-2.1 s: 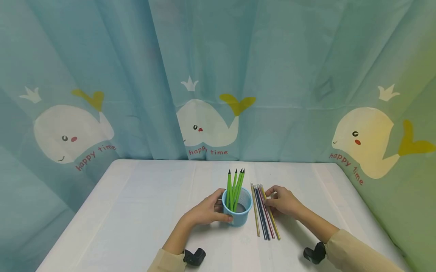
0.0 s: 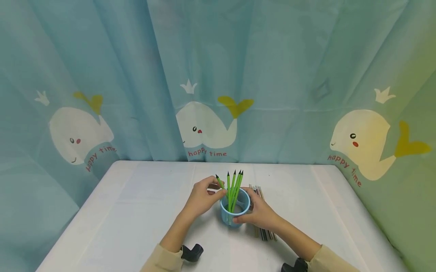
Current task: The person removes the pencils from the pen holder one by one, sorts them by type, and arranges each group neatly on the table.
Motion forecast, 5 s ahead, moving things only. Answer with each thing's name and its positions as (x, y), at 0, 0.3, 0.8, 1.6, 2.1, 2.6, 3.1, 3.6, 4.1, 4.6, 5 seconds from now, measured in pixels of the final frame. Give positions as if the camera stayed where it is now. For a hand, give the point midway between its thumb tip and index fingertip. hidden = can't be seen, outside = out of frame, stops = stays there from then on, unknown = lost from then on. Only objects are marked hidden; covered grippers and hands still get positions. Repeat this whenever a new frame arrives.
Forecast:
green pencil: (224, 191) (219, 190) (212, 187) (190, 181) (190, 193) (186, 203) (184, 208) (185, 210) stops
left hand: (224, 190) (220, 189) (212, 185) (192, 181) (192, 185) (189, 195) (186, 201) (186, 202) (202, 189) (216, 184) (225, 187)

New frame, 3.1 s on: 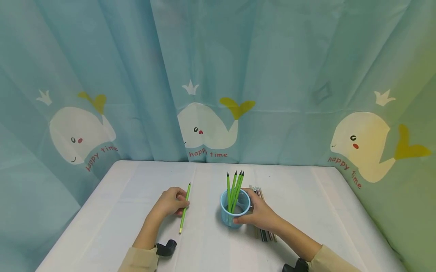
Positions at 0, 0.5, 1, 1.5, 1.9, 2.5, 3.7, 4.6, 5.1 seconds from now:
green pencil: (229, 193) (229, 193) (229, 193) (229, 193) (227, 194) (224, 192) (212, 188) (191, 188) (185, 193)
left hand: (187, 201) (187, 202) (203, 189) (216, 185) (226, 187) (223, 190) (208, 181) (190, 177) (186, 181)

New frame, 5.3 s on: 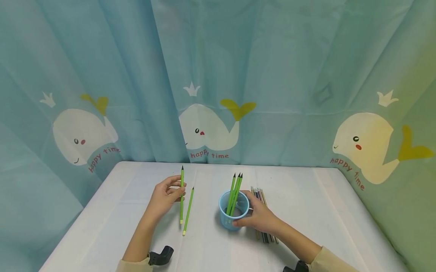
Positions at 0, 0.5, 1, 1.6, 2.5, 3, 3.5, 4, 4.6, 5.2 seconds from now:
green pencil: (182, 196) (177, 201) (182, 206) (184, 209) stops
left hand: (183, 183) (179, 187) (184, 193) (186, 198) (191, 190) (210, 186) (226, 186) (232, 188) (232, 191) (225, 188)

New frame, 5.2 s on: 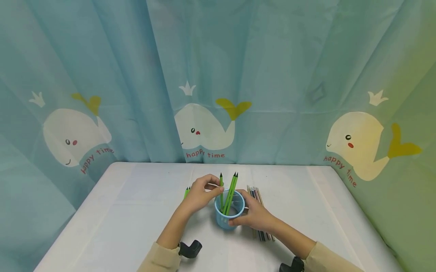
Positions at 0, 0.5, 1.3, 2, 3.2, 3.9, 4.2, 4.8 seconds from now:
green pencil: (221, 193) (218, 191) (209, 186) (200, 184) (180, 187) (174, 195) (174, 198) (175, 203)
left hand: (222, 188) (217, 185) (205, 182) (195, 180) (180, 181) (174, 186) (174, 188) (176, 193)

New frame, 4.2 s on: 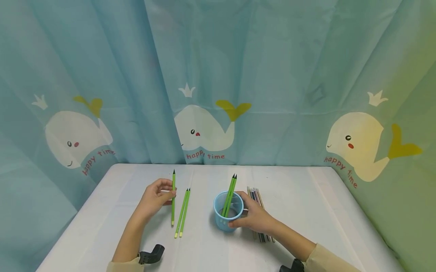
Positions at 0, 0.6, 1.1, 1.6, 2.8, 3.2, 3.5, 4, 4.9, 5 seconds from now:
green pencil: (173, 199) (175, 203) (176, 207) (177, 210) (177, 205) stops
green pencil: (228, 195) (228, 195) (228, 195) (228, 195) (228, 195) (228, 195) (228, 195) (228, 196) (220, 195) (219, 194)
left hand: (174, 189) (176, 194) (177, 199) (180, 200) (209, 189) (221, 190) (226, 190) (230, 193) (222, 193) (221, 191)

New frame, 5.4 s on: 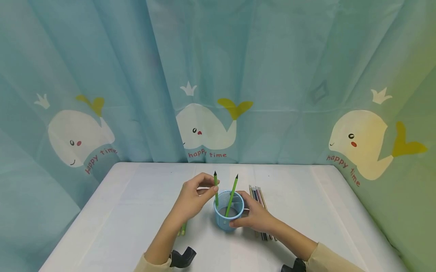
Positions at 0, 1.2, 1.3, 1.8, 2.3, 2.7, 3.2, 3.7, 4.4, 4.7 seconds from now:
green pencil: (217, 190) (175, 186) (175, 187) (168, 192) (168, 198) (170, 202) (175, 206) (178, 208) (177, 220) (177, 220)
left hand: (217, 187) (176, 184) (175, 184) (170, 186) (170, 188) (173, 190) (177, 194) (180, 198) (189, 191) (210, 188)

